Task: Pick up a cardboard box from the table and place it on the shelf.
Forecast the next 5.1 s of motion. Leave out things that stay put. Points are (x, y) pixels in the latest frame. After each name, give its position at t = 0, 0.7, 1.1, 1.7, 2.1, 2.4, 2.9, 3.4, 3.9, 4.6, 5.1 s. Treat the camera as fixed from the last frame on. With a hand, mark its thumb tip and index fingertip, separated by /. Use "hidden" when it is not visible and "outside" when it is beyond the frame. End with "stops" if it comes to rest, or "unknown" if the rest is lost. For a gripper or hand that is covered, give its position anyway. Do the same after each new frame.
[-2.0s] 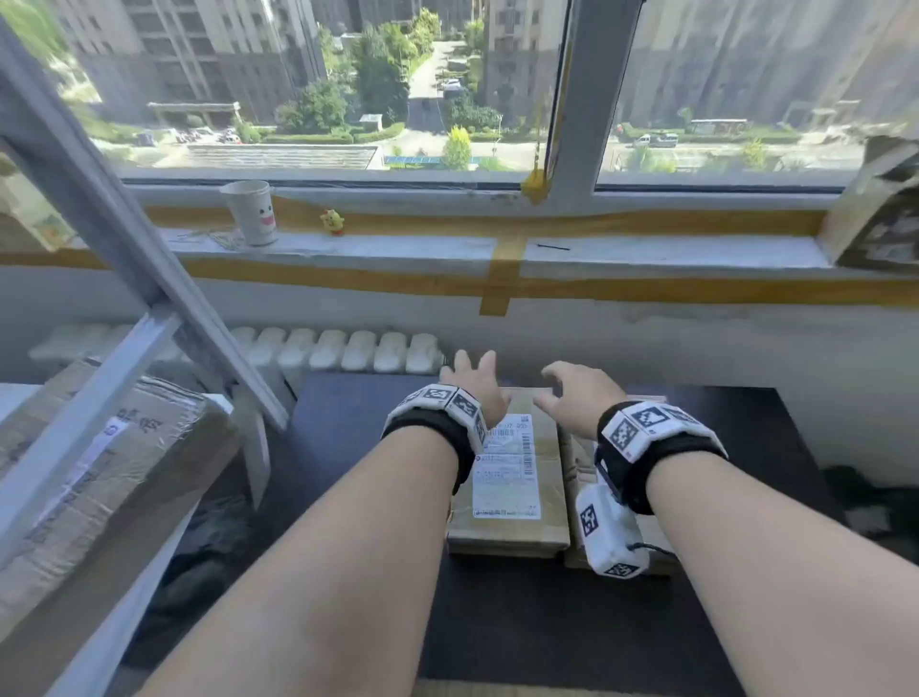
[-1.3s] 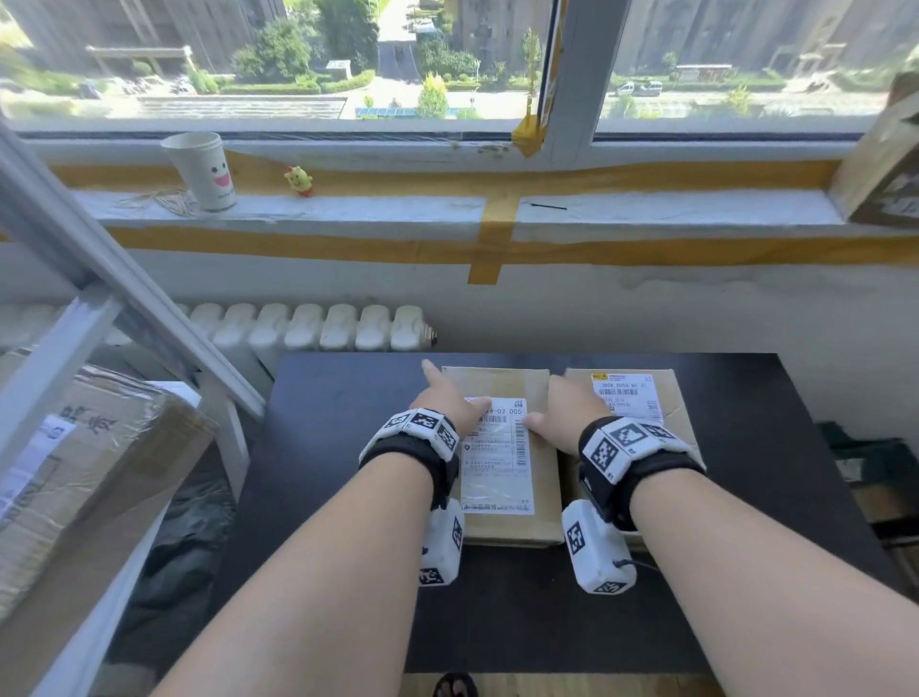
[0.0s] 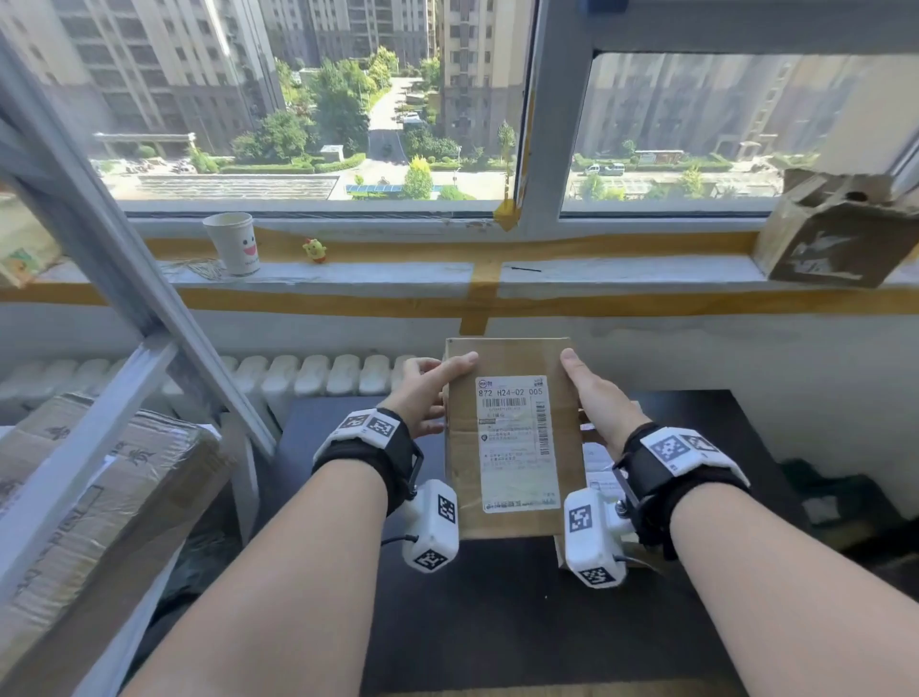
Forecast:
cardboard box with long white label: (513, 437) (535, 670) outside hidden hidden hidden hidden hidden hidden hidden hidden
left hand: (476, 356)/(451, 367) (464, 505)/(466, 527) outside unknown
right hand: (562, 348)/(539, 385) (591, 522)/(553, 549) outside unknown

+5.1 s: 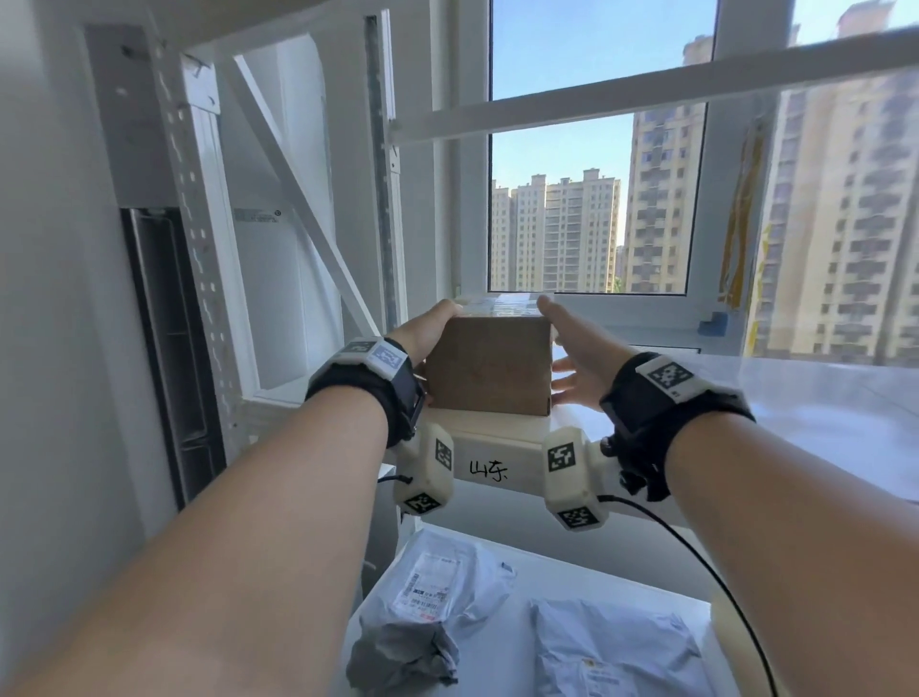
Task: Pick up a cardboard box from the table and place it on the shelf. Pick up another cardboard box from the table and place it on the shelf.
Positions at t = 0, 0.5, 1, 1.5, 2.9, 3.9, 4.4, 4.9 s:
cardboard box with long white label: (490, 359) (524, 361) (484, 344) stops
left hand: (463, 312)/(456, 348) (542, 276)/(529, 269) outside unknown
right hand: (532, 300)/(536, 337) (654, 358)/(672, 395) outside unknown

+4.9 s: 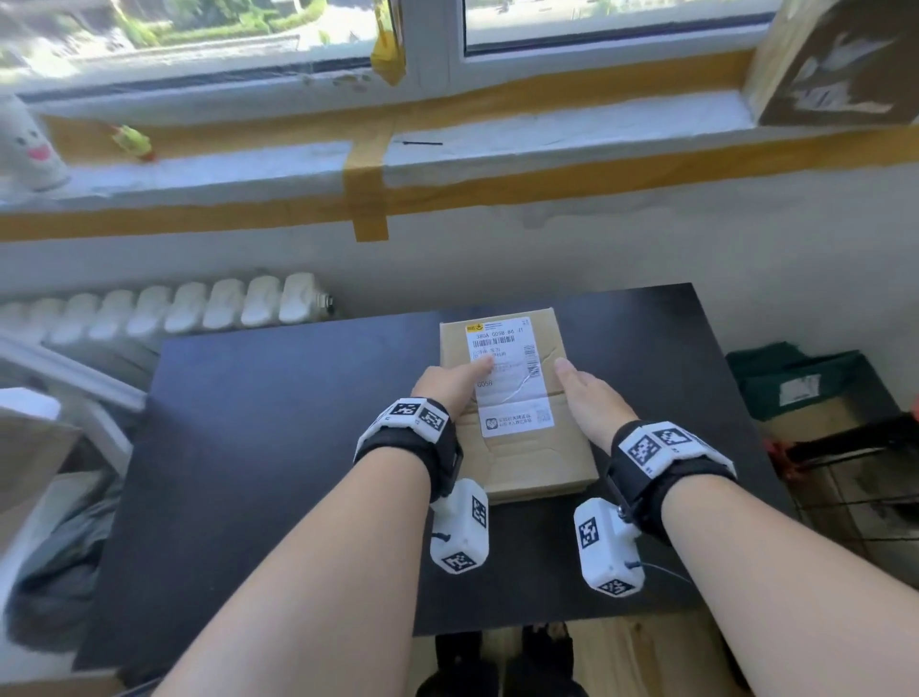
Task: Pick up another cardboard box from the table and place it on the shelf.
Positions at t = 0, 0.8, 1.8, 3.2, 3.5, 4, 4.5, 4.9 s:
cardboard box with yellow-cornered label: (517, 402) (482, 360) (408, 465) outside hidden hidden hidden hidden
left hand: (494, 354)/(468, 382) (420, 275)/(414, 315) (322, 364)/(357, 386) outside unknown
right hand: (560, 354)/(556, 382) (533, 289)/(540, 334) (451, 368)/(465, 386) outside unknown

